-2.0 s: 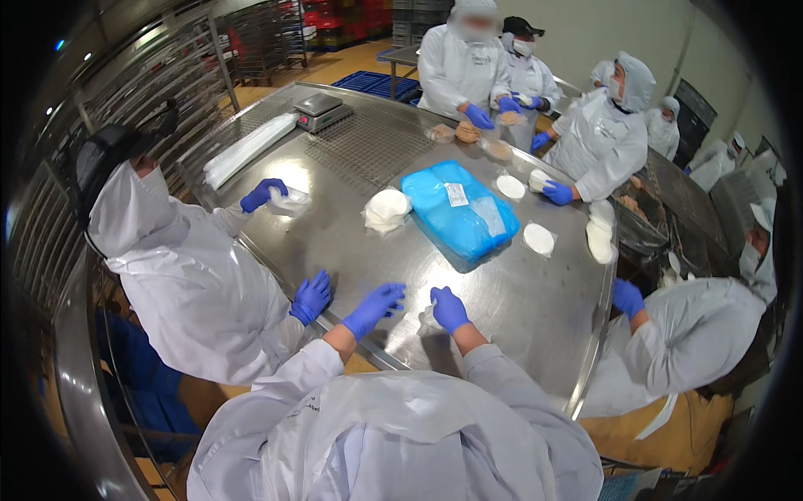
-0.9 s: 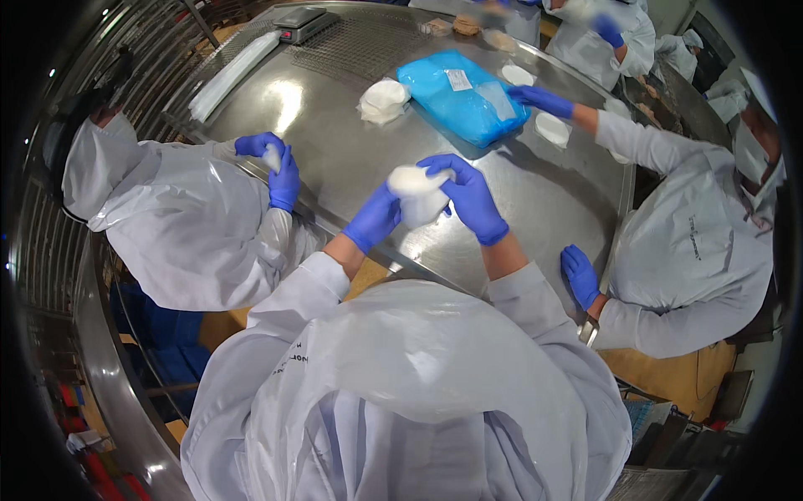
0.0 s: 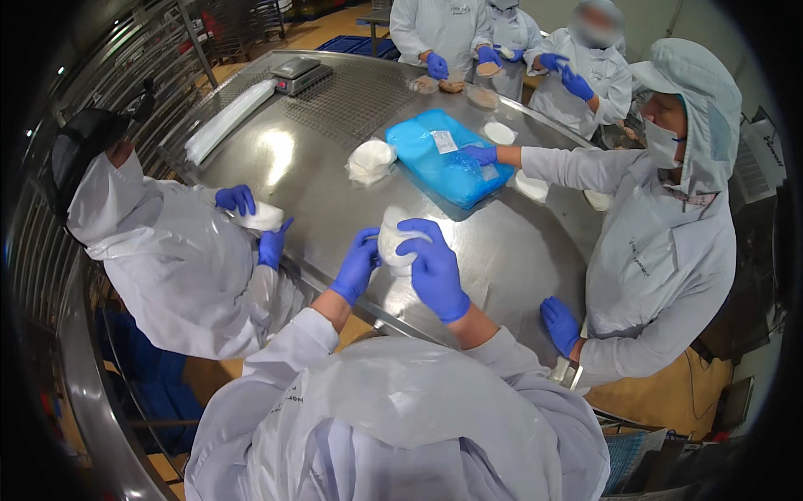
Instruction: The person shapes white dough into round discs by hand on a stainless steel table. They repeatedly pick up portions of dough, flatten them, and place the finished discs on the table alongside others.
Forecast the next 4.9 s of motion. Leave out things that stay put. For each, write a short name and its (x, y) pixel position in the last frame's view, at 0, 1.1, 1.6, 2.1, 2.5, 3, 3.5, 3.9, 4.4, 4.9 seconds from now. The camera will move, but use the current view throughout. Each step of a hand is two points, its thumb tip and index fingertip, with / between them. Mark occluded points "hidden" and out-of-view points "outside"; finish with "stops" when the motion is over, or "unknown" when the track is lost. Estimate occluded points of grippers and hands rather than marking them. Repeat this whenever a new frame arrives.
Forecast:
stack of thin white round discs: (399, 240) (409, 253) (408, 231) (402, 262) (428, 259) (399, 256) (405, 225) (396, 249) (413, 252) (389, 258)
left hand: (379, 247)/(384, 234) (385, 266)/(398, 270) (380, 249)/(383, 239) (385, 261)/(389, 245) (387, 270)/(392, 264) (384, 257)/(391, 249) (364, 258)/(371, 255) (384, 263)/(391, 257) (370, 249)/(374, 242) (373, 257)/(381, 242)
right hand: (418, 254)/(405, 243) (422, 252)/(418, 237) (426, 240)/(412, 229) (416, 260)/(410, 238) (431, 243)/(426, 240) (422, 248)/(415, 229) (424, 233)/(414, 223) (405, 254)/(422, 228) (426, 237)/(418, 233) (407, 258)/(402, 236)

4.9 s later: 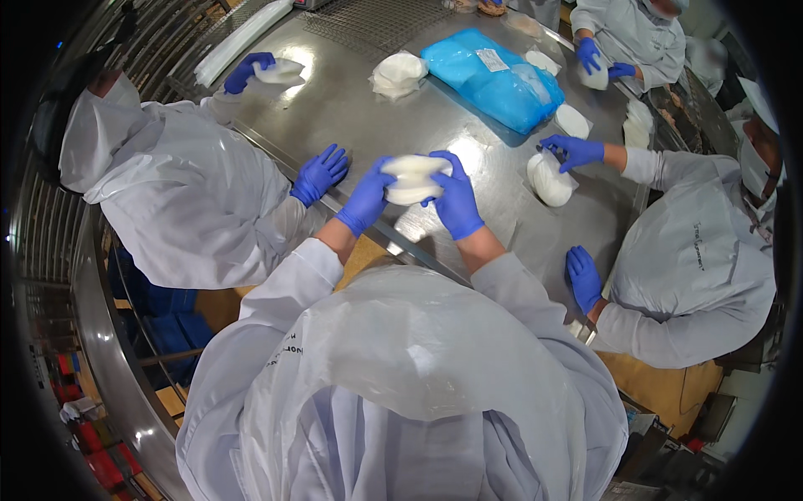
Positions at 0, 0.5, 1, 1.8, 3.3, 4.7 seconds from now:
stack of thin white round discs: (413, 179) (414, 184) (424, 163) (418, 172) (444, 186) (432, 187)
left hand: (395, 177)/(404, 161) (384, 179)/(401, 183) (407, 162)/(413, 149) (396, 167)/(404, 155) (399, 179)/(397, 167) (419, 175)/(425, 167)
right hand: (433, 181)/(429, 156) (432, 175)/(430, 161) (444, 158)/(450, 130) (445, 165)/(433, 146) (445, 171)/(437, 164) (452, 174)/(450, 155)

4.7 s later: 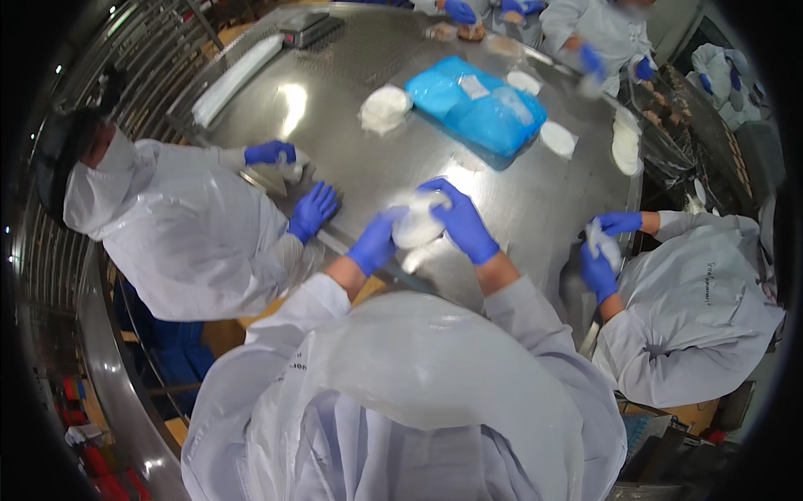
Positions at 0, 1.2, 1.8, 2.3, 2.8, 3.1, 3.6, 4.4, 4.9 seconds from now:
stack of thin white round discs: (418, 219) (441, 222) (419, 206) (417, 204) (431, 195) (415, 216) (429, 226) (474, 238) (460, 266)
left hand: (406, 209)/(412, 200) (381, 212)/(384, 205) (379, 213)/(387, 211) (403, 205)/(410, 193) (397, 224)/(406, 226) (398, 214)/(403, 202) (381, 199)/(391, 197) (450, 209)/(468, 219) (452, 210)/(462, 206)
right hand: (434, 206)/(431, 187) (443, 212)/(435, 202) (436, 223)/(422, 210) (438, 206)/(458, 180) (444, 196)/(448, 182) (425, 224)/(459, 198) (449, 213)/(441, 208) (476, 242)/(494, 235) (479, 268)/(468, 255)

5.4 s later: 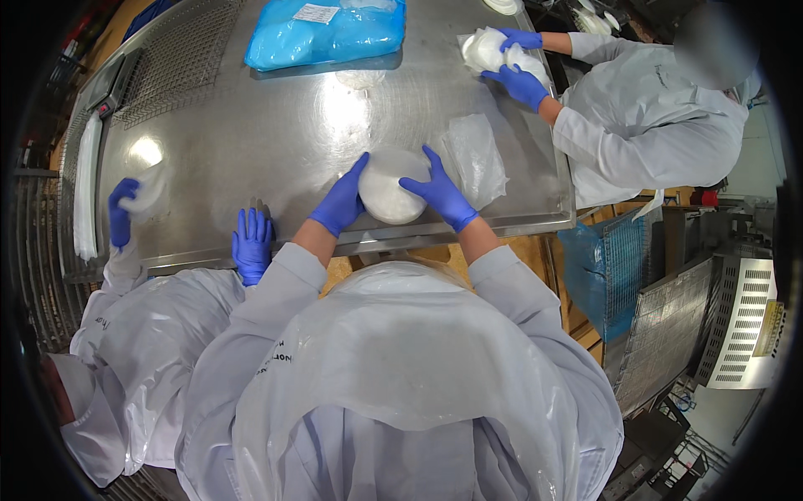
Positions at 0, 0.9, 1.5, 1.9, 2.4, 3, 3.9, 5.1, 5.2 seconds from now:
stack of thin white round discs: (394, 185) (410, 192) (399, 212) (403, 182) (382, 177) (410, 163) (367, 193) (410, 177) (415, 174)
left hand: (363, 152)/(383, 163) (359, 146)/(366, 138) (347, 160)/(358, 156) (386, 176)/(396, 159) (352, 158)/(373, 167) (385, 160)/(388, 138) (353, 191)/(354, 179) (348, 186)/(352, 180) (347, 186)/(352, 180)
right hand: (409, 178)/(416, 153) (419, 174)/(411, 172) (403, 192)/(393, 193) (422, 182)/(417, 163) (403, 169)/(400, 146) (448, 169)/(433, 143) (358, 214)/(345, 174) (422, 185)/(412, 153) (411, 185)/(398, 151)

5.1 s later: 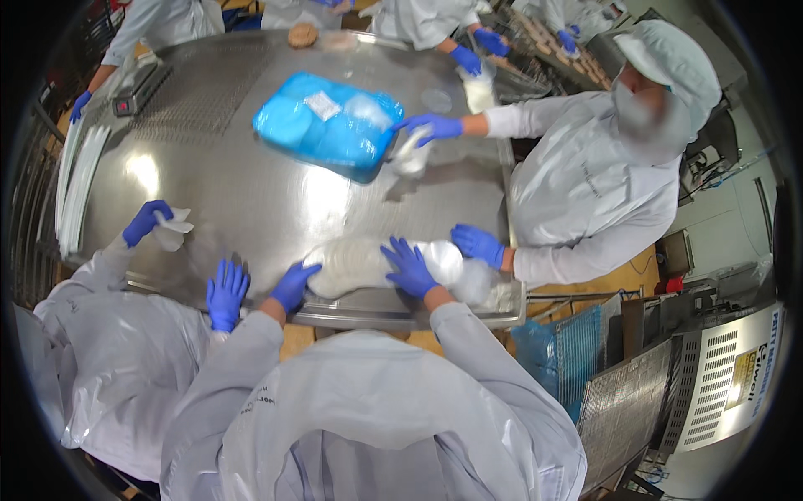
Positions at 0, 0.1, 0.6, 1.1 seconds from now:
left hand: (318, 264)/(323, 259) (317, 263)/(322, 259) (297, 246)/(314, 254) (291, 242)/(311, 255)
right hand: (384, 275)/(379, 244) (374, 273)/(367, 240) (337, 274)/(325, 241) (322, 280)/(310, 262)

